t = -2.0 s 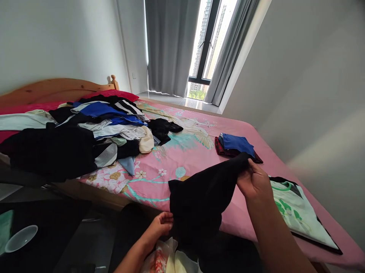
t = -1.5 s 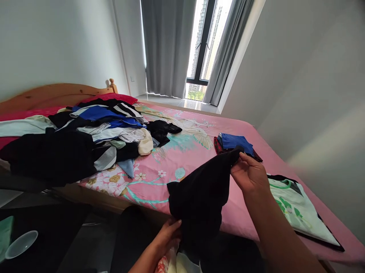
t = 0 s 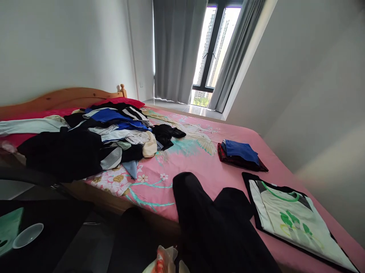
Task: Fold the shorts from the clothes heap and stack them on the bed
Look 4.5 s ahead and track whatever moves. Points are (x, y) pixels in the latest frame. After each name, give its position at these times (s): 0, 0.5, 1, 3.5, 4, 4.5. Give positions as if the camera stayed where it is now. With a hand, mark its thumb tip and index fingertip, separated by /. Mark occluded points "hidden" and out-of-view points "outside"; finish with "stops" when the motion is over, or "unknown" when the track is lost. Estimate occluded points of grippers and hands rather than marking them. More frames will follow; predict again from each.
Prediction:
black drawstring shorts: (220, 231) (210, 217) (209, 213) (210, 132) (196, 185) (195, 185)
left hand: (263, 272)/outside (192, 189)/(195, 189) (165, 191)/(167, 187) (177, 100)/(182, 95) (165, 209)/(167, 196) (164, 198)/(161, 197)

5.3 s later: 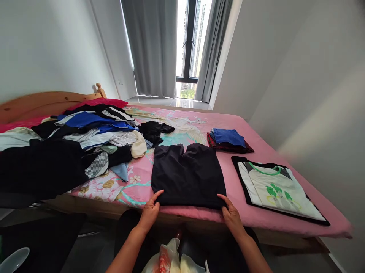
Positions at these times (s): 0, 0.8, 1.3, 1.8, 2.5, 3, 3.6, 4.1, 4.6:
black drawstring shorts: (188, 177) (191, 183) (232, 200) (205, 170) (183, 195) (181, 194) (139, 203) (132, 211) (139, 220)
left hand: (158, 203)/(162, 190) (145, 196)/(148, 189) (130, 135)/(133, 135) (139, 76)/(135, 81) (149, 241)/(157, 234) (147, 227)/(150, 222) (43, 114)/(83, 127) (130, 144)/(162, 150) unknown
right hand: (223, 207)/(218, 195) (245, 213)/(239, 203) (329, 167)/(298, 148) unknown

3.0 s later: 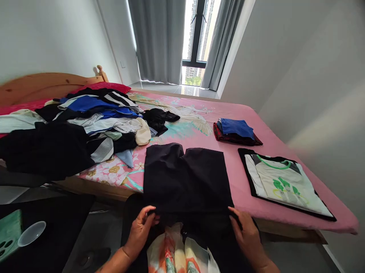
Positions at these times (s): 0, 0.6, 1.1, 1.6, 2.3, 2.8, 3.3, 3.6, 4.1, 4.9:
black drawstring shorts: (186, 182) (148, 192) (142, 203) (148, 210) (184, 198) (186, 181) (137, 104) (163, 134) (185, 154) (185, 160)
left hand: (153, 211)/(155, 207) (28, 82)/(80, 103) (137, 126)/(175, 135) unknown
right hand: (232, 218)/(229, 208) (280, 203)/(244, 181) (170, 164)/(166, 148) (187, 174)/(183, 168) (214, 170)/(212, 165) (217, 146)/(215, 137) (178, 77)/(175, 68) (208, 132)/(207, 127) (219, 162)/(220, 167) (211, 164)/(212, 167)

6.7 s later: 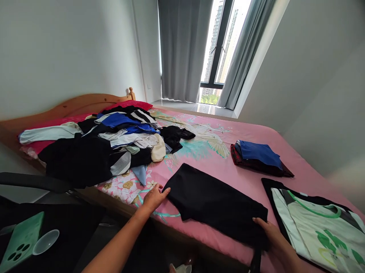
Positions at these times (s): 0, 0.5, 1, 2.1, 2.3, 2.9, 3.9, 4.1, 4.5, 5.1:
black drawstring shorts: (214, 203) (214, 208) (215, 207) (213, 201) (218, 158) (208, 174) (208, 175) (209, 171) (209, 183) (212, 189)
left hand: (167, 190)/(163, 189) (164, 189)/(164, 186) (188, 169)/(191, 165) (186, 161)/(189, 160) (186, 139)/(188, 138) (168, 178)/(173, 178) (171, 180)/(177, 176) (171, 170)/(173, 168) (173, 149)/(171, 151) (209, 189)/(212, 182)
right hand: (251, 217)/(252, 219) (262, 213)/(267, 214) (255, 204)/(254, 198) (258, 198)/(254, 195) (266, 167)/(263, 164) (247, 202)/(242, 199) (248, 199)/(243, 188) (253, 189)/(253, 183) (260, 175)/(259, 174) (247, 191)/(245, 191)

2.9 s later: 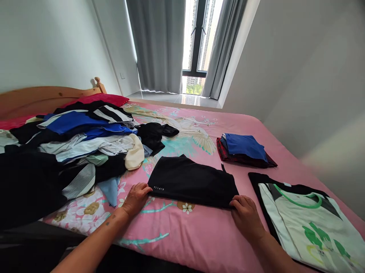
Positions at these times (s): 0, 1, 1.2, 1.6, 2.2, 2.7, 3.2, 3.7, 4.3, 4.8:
black drawstring shorts: (193, 182) (193, 182) (194, 180) (193, 199) (198, 201) (181, 201) (163, 206) (174, 202) (170, 203) (172, 197)
left hand: (146, 193)/(152, 192) (149, 195)/(157, 189) (147, 184)/(151, 180) (146, 160)/(146, 161) (194, 204)/(198, 193) (201, 222)/(205, 203) (151, 245)/(156, 244) (159, 196)/(147, 195) (153, 200)/(149, 204) (184, 189)/(183, 184)
right hand: (237, 210)/(231, 207) (238, 205)/(232, 193) (243, 197)/(243, 189) (250, 181)/(248, 179) (237, 198)/(234, 196) (207, 183)/(212, 179) (170, 184)/(181, 177) (228, 222)/(228, 219) (163, 195)/(162, 189) (185, 175)/(173, 180)

